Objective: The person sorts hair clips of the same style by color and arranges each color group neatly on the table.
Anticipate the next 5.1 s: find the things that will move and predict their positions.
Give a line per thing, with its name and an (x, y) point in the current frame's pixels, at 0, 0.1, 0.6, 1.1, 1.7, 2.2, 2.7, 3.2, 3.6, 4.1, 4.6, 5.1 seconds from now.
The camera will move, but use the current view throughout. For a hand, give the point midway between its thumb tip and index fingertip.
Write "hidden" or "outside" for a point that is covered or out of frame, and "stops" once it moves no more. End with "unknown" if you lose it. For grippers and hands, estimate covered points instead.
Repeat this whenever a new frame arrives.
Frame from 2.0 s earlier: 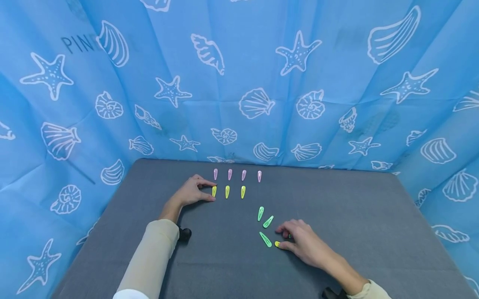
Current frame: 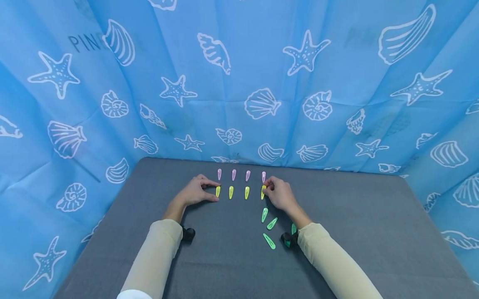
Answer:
green hair clip: (264, 214) (264, 214) (264, 214) (264, 214) (264, 214) (264, 214) (264, 214) (265, 215) (261, 213) (229, 208) (213, 211) (215, 214)
left hand: (224, 193) (224, 193) (224, 192) (222, 185) (242, 193) (264, 210) (273, 216) (273, 218) (268, 216) (236, 210) (221, 214) (222, 217)
right hand: (268, 189) (268, 189) (268, 189) (277, 186) (282, 203) (279, 214) (278, 223) (278, 226) stops

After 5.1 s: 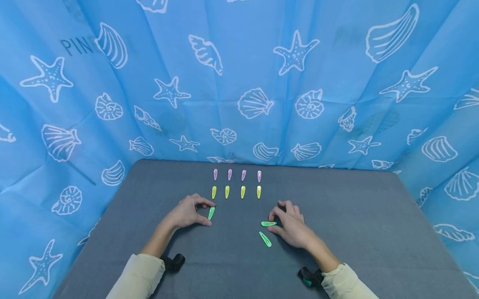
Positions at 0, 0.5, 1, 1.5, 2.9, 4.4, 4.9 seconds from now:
green hair clip: (268, 223) (270, 218) (264, 205) (240, 213) (223, 214) stops
right hand: (275, 226) (279, 219) (266, 205) (243, 210) (227, 201) (267, 233) (270, 241)

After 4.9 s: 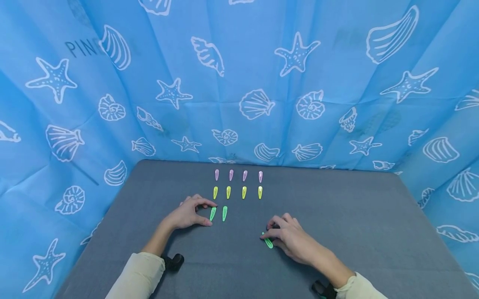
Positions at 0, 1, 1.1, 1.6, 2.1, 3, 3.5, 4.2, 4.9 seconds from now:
green hair clip: (267, 241) (251, 222) (247, 219) (241, 214) stops
green hair clip: (289, 228) (289, 228) (289, 228) (289, 228) (289, 228) (289, 228) (289, 228) (289, 229) (277, 226)
right hand: (271, 241) (254, 219) (251, 216) (246, 210) (246, 206) (255, 209) (279, 209) (294, 224) (284, 220)

